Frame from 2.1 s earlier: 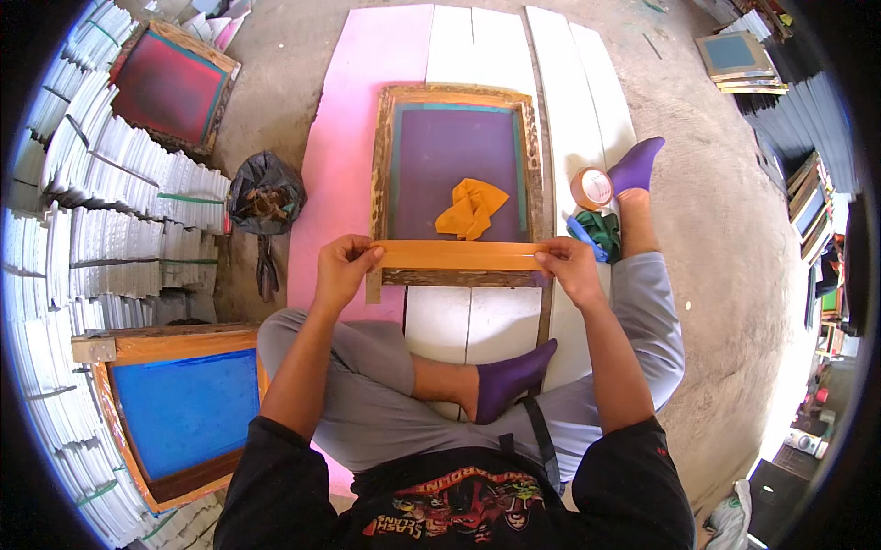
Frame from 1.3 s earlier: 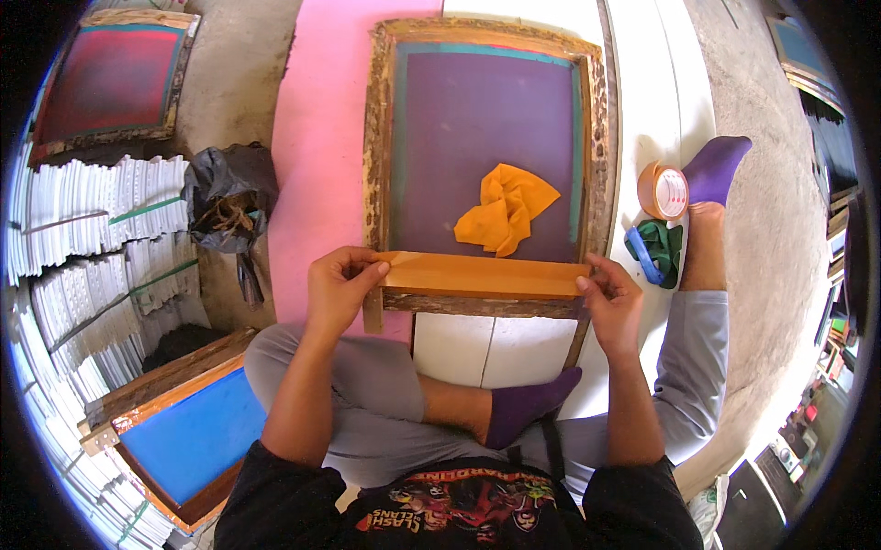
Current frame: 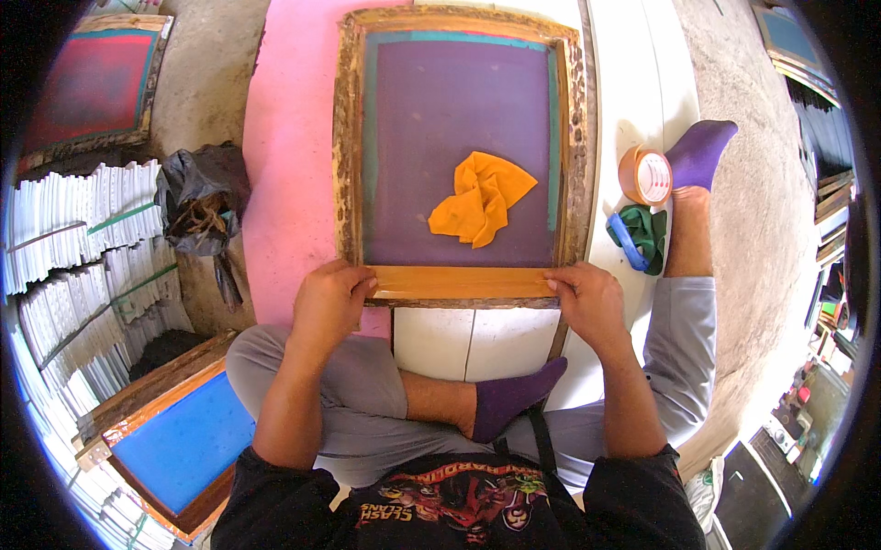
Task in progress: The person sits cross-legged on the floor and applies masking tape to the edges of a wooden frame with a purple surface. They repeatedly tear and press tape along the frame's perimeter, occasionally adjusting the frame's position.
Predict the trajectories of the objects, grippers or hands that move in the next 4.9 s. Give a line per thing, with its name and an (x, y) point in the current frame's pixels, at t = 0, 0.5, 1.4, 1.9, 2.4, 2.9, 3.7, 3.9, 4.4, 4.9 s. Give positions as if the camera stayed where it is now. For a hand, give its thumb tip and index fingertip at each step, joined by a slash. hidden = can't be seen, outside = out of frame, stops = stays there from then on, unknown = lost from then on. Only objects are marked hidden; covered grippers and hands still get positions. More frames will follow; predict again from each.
short strip of brown tape: (461, 282) (459, 287) (461, 287) (464, 287) (466, 279) (464, 279) (465, 279) (466, 278) (466, 261) (464, 252)
left hand: (370, 281)/(368, 274) (371, 285)/(368, 285) (366, 286)/(366, 286) (370, 285)/(370, 287) (373, 277)/(378, 269) (370, 280)/(381, 274) (363, 287)/(376, 282) (363, 284)/(375, 279) (397, 293)/(407, 257) (387, 282)/(391, 254)
right hand: (556, 282)/(555, 275) (554, 288)/(550, 281) (556, 291)/(545, 280) (561, 293)/(548, 281) (556, 285)/(548, 267) (555, 286)/(544, 275) (558, 292)/(542, 281) (558, 290)/(544, 275) (534, 301)/(534, 257) (537, 288)/(533, 256)

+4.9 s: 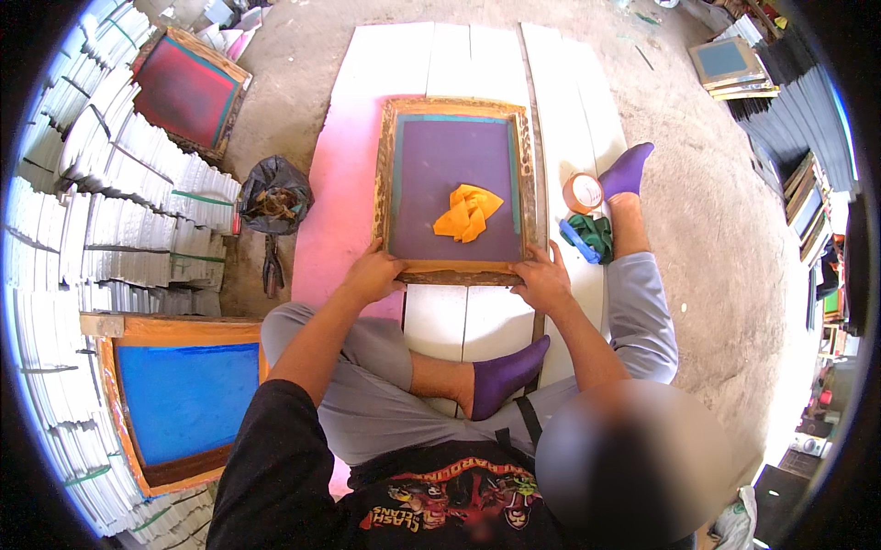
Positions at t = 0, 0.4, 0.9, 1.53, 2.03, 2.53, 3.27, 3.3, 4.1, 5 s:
left hand: (400, 289)/(404, 269) (394, 286)/(399, 265) (405, 280)/(415, 263) (386, 297)/(413, 281) (397, 299)/(411, 279) (465, 254)/(454, 223) (457, 260)/(436, 230) (454, 259)/(432, 230) (431, 261)/(414, 234) (438, 256)/(415, 223)
right hand: (517, 293)/(510, 267) (517, 292)/(508, 268) (512, 283)/(506, 263) (520, 288)/(508, 279) (521, 302)/(511, 280) (489, 247)/(500, 211) (470, 250)/(487, 216) (470, 249)/(487, 216) (473, 245)/(488, 215) (499, 233)/(522, 209)

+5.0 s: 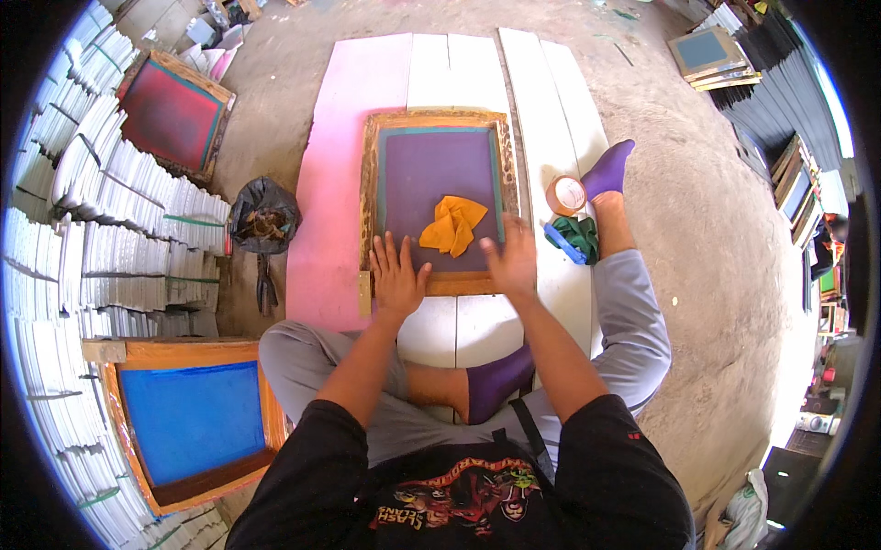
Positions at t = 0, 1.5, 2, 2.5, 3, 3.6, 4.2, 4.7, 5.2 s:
wooden frame with purple screen: (439, 198) (439, 198) (439, 198) (439, 198) (439, 198) (439, 198) (439, 200) (434, 203) (425, 211)
left hand: (427, 266)/(402, 235) (386, 282)/(363, 280) (384, 281)/(362, 279) (383, 281)/(362, 279) (384, 280)/(362, 277) (387, 281)/(361, 277) (402, 299)/(392, 276) (361, 273)/(360, 264) (379, 278)/(369, 298)
right hand: (485, 241)/(506, 216) (388, 328)/(399, 285) (443, 326)/(456, 287) (456, 326)/(467, 288) (467, 316)/(486, 282) (460, 311)/(481, 279) (498, 295)/(497, 272) (462, 315)/(472, 300) (499, 257)/(485, 241)

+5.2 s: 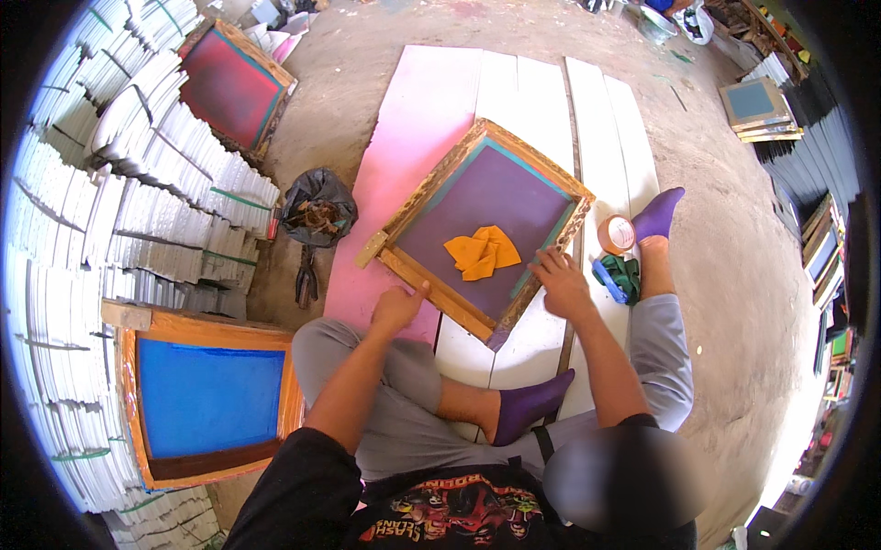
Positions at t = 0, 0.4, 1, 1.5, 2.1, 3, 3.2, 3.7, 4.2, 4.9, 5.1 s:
wooden frame with purple screen: (482, 228) (486, 231) (504, 235) (499, 231) stops
roll of brown tape: (617, 235) (617, 235) (617, 235) (617, 235) (617, 235) (640, 259) (634, 270) (610, 305) (579, 317) (600, 335) (595, 346)
long strip of brown tape: hidden hidden hidden hidden hidden hidden hidden hidden (546, 279) (500, 308) (493, 331)
left hand: (424, 288)/(410, 306) (413, 265)/(403, 280) (415, 271)/(405, 265) (398, 263)/(390, 246) (409, 243)/(401, 230) (589, 269)/(598, 236) (582, 270)/(584, 248) (570, 261)/(567, 261) (546, 263)/(539, 263) (419, 284)/(415, 286) (411, 308)/(411, 308)
right hand: (544, 284)/(534, 266) (530, 287)/(525, 274) (514, 314)/(519, 289) (509, 297)/(524, 279) (610, 251)/(611, 249) (634, 288)/(638, 279) (628, 295)/(635, 286) (601, 316)/(613, 298) (573, 324)/(586, 291) (589, 344)/(596, 316) (580, 362)/(589, 332)

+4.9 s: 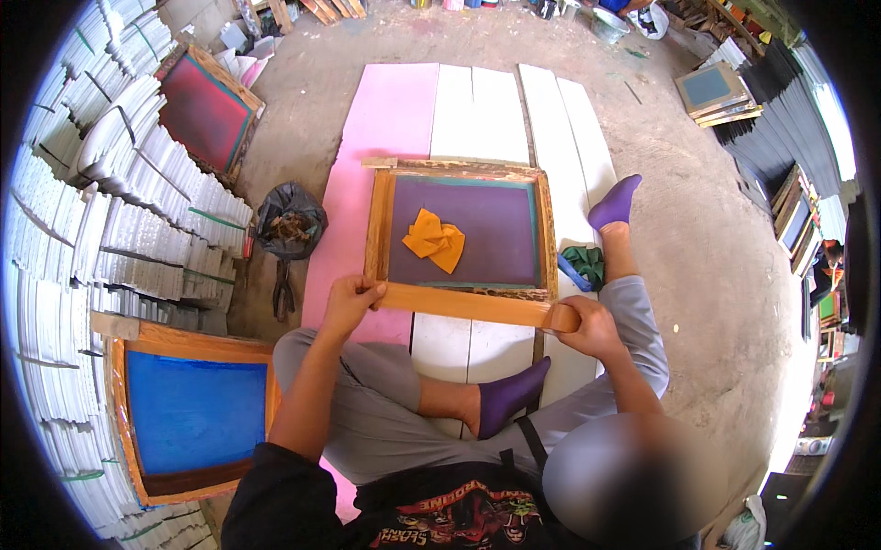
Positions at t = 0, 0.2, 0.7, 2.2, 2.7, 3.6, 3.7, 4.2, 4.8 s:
roll of brown tape: (564, 318) (561, 328) (564, 310) (574, 294) (572, 295) (569, 289) (569, 289) (576, 288) (576, 288)
long strip of brown tape: (465, 304) (462, 327) (465, 315) (469, 300) (467, 305) (465, 297) stops
left hand: (385, 289)/(383, 292) (381, 313)/(381, 314) (373, 306)/(372, 307) (379, 299)/(372, 296) (375, 302)/(367, 299) (377, 293)/(370, 292) stops
right hand: (557, 330)/(560, 303) (551, 349)/(556, 319) (557, 331)/(557, 303) (563, 319)/(573, 294) (562, 322)/(566, 303) (554, 309)/(554, 298) (555, 308)/(554, 298) (547, 316)/(548, 290) (568, 272)/(572, 264)

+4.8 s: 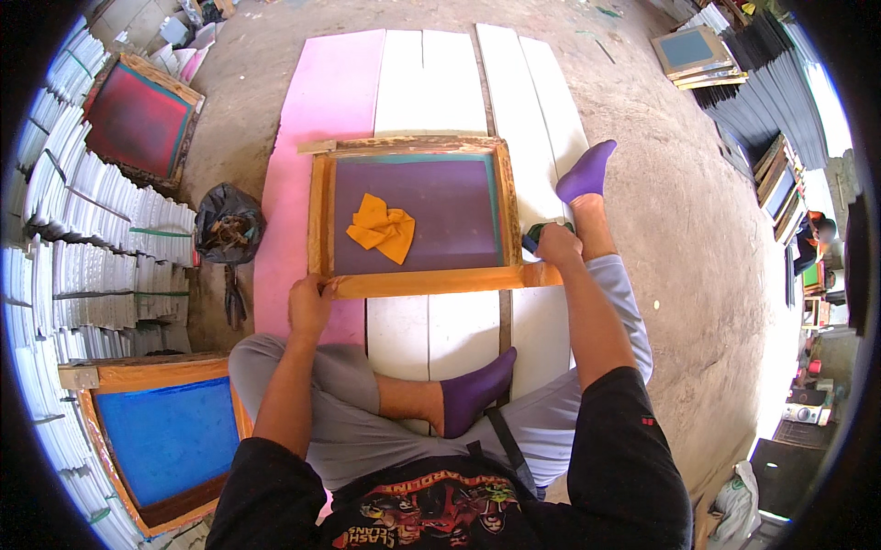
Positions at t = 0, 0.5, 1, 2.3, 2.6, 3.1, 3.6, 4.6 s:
roll of brown tape: (542, 275) (542, 275) (542, 275) (542, 275) (542, 275) (544, 273) (556, 211) (540, 196)
blue utility knife: (533, 243) (553, 227) (537, 274) (518, 289) (526, 302) (548, 260) (567, 216) (552, 241)
right hand: (540, 248)/(544, 239) (556, 234)/(555, 223) (534, 290)/(538, 272) (517, 314)/(521, 284) (527, 317)/(534, 295) (539, 268)/(548, 256) (554, 227)/(561, 219) (499, 270)/(502, 265)

